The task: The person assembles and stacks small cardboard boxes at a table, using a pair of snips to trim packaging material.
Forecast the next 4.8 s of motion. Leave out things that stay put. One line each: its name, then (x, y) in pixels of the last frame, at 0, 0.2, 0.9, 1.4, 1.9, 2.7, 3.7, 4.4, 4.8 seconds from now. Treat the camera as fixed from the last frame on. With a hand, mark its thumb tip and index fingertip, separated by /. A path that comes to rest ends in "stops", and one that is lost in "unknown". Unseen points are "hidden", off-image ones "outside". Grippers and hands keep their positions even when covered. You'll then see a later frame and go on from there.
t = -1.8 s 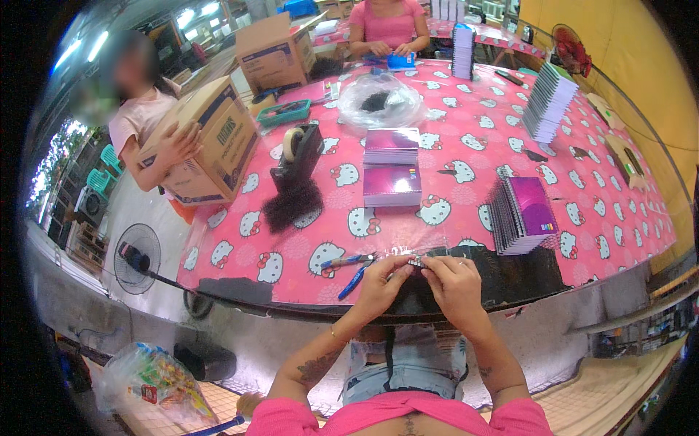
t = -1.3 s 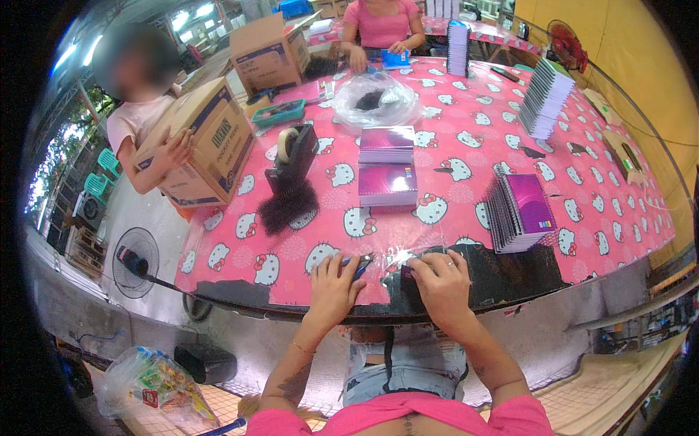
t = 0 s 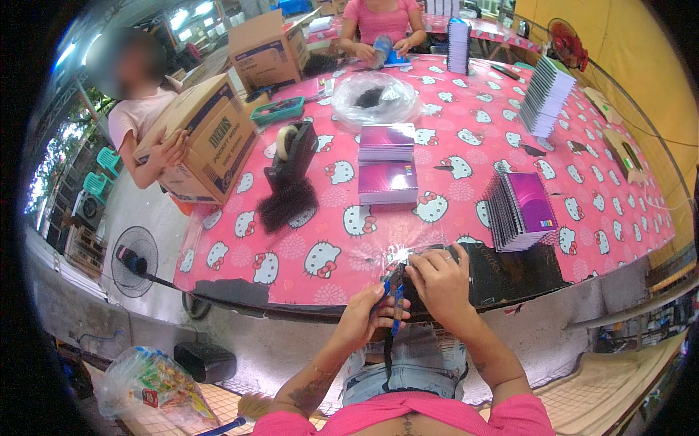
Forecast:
blue-handled snips: (394, 290) (394, 289) (397, 274) (356, 266) (352, 268) (337, 275) stops
purple spiral notebook: (421, 272) (422, 272) (420, 275) (533, 198) (526, 196) (533, 196) stops
purple spiral notebook: (388, 177) (388, 177) (388, 177) (388, 177) (388, 177) (388, 177) (388, 178) (430, 267) (424, 273)
left hand: (378, 287)/(394, 288) (377, 283)/(396, 287) (389, 291)/(391, 269) (359, 276)/(352, 255) (358, 279)/(349, 259) (414, 285)/(409, 256) (399, 211)/(395, 188) (384, 239)/(387, 229) (325, 230)/(325, 221)
right hand: (411, 270)/(413, 258) (411, 269)/(413, 259) (417, 273)/(418, 258) (548, 189)/(554, 181) (529, 199)/(542, 182) (418, 313)/(408, 307) (402, 295)/(413, 250) (437, 275)/(451, 253) (433, 279)/(430, 266)

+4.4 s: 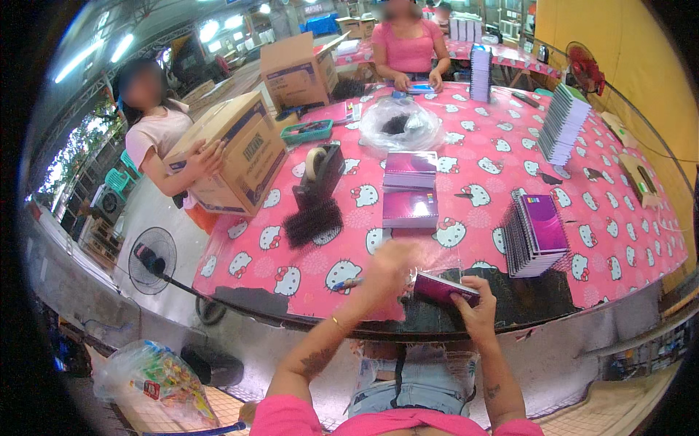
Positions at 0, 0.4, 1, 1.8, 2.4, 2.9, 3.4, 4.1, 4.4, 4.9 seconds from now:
purple spiral notebook: (443, 289) (437, 294) (434, 298) (433, 302) (436, 305) (446, 302) (449, 298) (447, 305) stops
black spiral binding coil: hidden (331, 233) (391, 279) (397, 286) (402, 291) (402, 282) (410, 279) (413, 284) hidden hidden
left hand: (401, 260)/(404, 251) (345, 250)/(345, 241) (401, 291)/(401, 281) (407, 298)/(408, 285) (414, 303)/(414, 289) (434, 319)/(421, 281) (442, 334)/(435, 291) (440, 330)/(440, 287) (450, 331)/(446, 282) (462, 335)/(466, 285)
right hand: (450, 297)/(464, 276) (445, 300)/(443, 288) (444, 304)/(440, 294) (441, 307)/(437, 295) (443, 313)/(441, 302) (448, 309)/(449, 298) (447, 309)/(447, 296) (438, 311)/(438, 298) (439, 305)/(438, 291) (446, 308)/(444, 299)

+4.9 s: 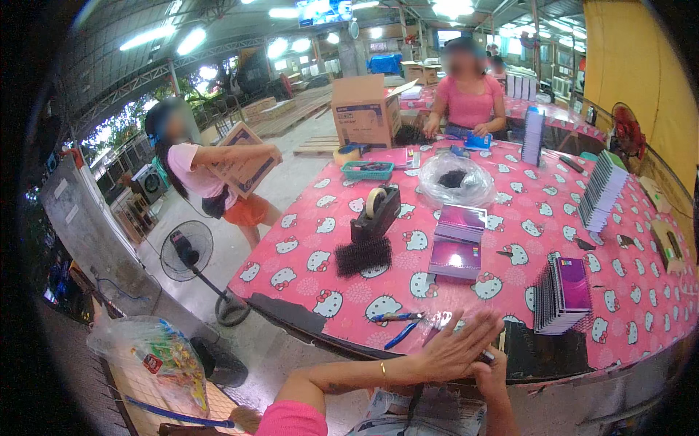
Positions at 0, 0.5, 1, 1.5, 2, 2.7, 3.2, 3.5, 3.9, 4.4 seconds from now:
purple spiral notebook: (477, 352) (474, 347) (453, 338) (482, 346) (475, 347) (532, 298) (572, 281) stops
left hand: (483, 380)/(497, 334) (475, 361)/(487, 340) (486, 350)/(490, 340) (481, 349)/(485, 335) (481, 352)/(482, 341) (516, 298)/(525, 292) (551, 292)/(565, 288) (568, 270)/(577, 258) (575, 254)/(562, 253) (566, 268)/(551, 263)
right hand: (474, 353)/(474, 345) (470, 355)/(471, 355) (486, 348)/(488, 341) (485, 352)/(488, 343) (493, 349)/(491, 346) (581, 323)/(596, 310) (588, 310)/(589, 302) (594, 309)/(602, 298) (571, 281)/(575, 273) (587, 274)/(582, 266)

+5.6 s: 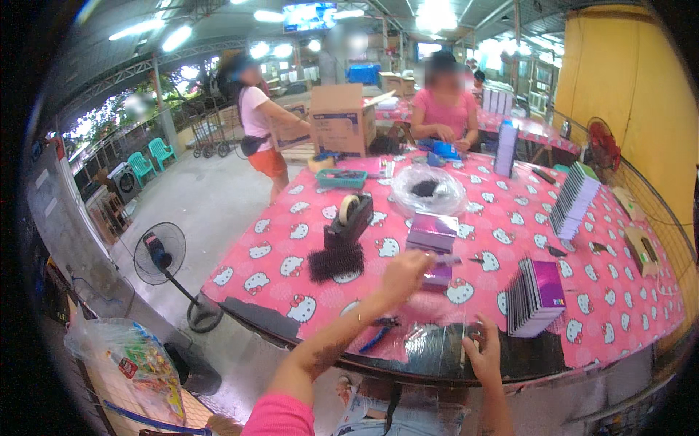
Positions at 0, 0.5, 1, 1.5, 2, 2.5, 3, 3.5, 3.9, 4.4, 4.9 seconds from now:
purple spiral notebook: (437, 262) (445, 340) (442, 341) (437, 344) (440, 342) (439, 342) (439, 342) (440, 341) (447, 342) (451, 352) (449, 357)
black spiral binding coil: hidden hidden hidden (358, 279) (402, 324) (406, 323) (411, 322) (413, 326) (416, 324) (423, 337) (426, 336)
left hand: (429, 277)/(432, 267) (424, 341)/(424, 313) (353, 272)/(353, 260) (356, 287)/(363, 272) (410, 333)/(411, 321) (411, 329)/(411, 324) (415, 328)/(414, 321) (417, 329)/(417, 322) (420, 337)/(423, 326) (427, 348)/(427, 338) (429, 349)/(431, 335)
right hand: (461, 340)/(479, 316) (450, 346)/(453, 337) (448, 348)/(449, 339) (442, 353)/(441, 342) (444, 351)/(443, 339) (445, 349)/(445, 339) (446, 351)/(445, 340) (450, 350)/(451, 339) (454, 351)/(455, 340) (459, 362)/(459, 350) (455, 365)/(457, 352)

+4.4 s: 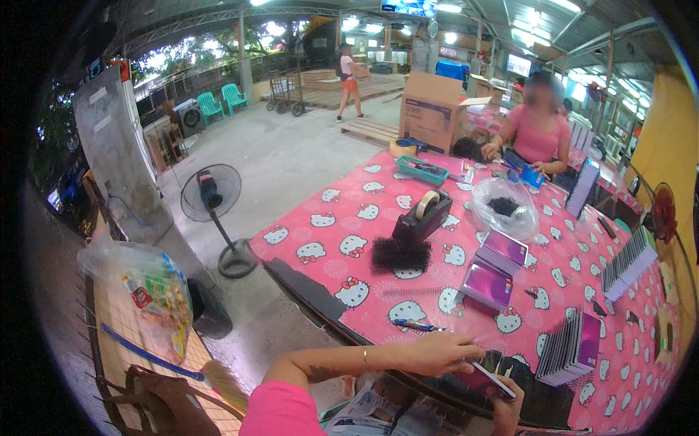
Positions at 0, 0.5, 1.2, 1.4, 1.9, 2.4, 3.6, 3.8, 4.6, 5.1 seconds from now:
blue-handled snips: (415, 326) (415, 326) (415, 326) (415, 326) (415, 326) (415, 326) (432, 334) (443, 370) (431, 333) (439, 339)
purple spiral notebook: (484, 379) (482, 384) (493, 368) (502, 377) (498, 383) (481, 367) (486, 364) (483, 363) (487, 367) (594, 344)
black spiral binding coil: (470, 358) (473, 358) (473, 342) (473, 343) (470, 337) (466, 331) hidden hidden hidden hidden
left hand: (470, 370)/(472, 360) (472, 372)/(478, 358) (474, 400)/(494, 360) (477, 395)/(496, 354) (487, 399)/(507, 354) (490, 407)/(515, 363) (425, 348)/(436, 332) (441, 358)/(447, 356) (434, 340)/(438, 324) (483, 361)/(498, 333)
right hand: (487, 391)/(491, 379) (483, 393)/(489, 380) (486, 381)/(495, 369) (488, 381)/(494, 371) (483, 381)/(484, 372) (480, 382)/(487, 365) (480, 361)/(487, 353) (479, 360)/(485, 355) (488, 371)/(495, 361) (596, 356)/(608, 344)

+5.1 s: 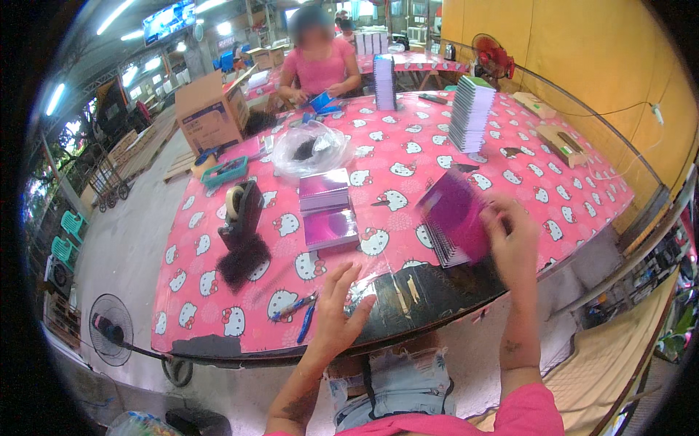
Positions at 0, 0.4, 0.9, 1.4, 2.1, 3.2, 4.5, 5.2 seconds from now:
purple spiral notebook: (330, 228) (330, 228) (330, 228) (364, 261) (382, 304) (382, 307) (385, 299) (383, 322)
black spiral binding coil: (273, 283) (273, 283) (273, 283) (295, 289) (334, 298) (341, 298) (348, 277) hidden
left hand: (367, 298)/(356, 267) (353, 306)/(347, 286) (335, 251)/(332, 234) (351, 271)/(357, 255) (340, 313)/(341, 302) (351, 309)/(351, 296) (380, 331)/(358, 292) (389, 329)/(366, 285)
right hand: (478, 217)/(483, 198) (483, 205)/(488, 194) (448, 219)/(453, 200) (404, 279)/(410, 256) (389, 309)/(385, 297) (390, 314)/(385, 303) (384, 310)/(380, 296) (376, 325)/(369, 314)

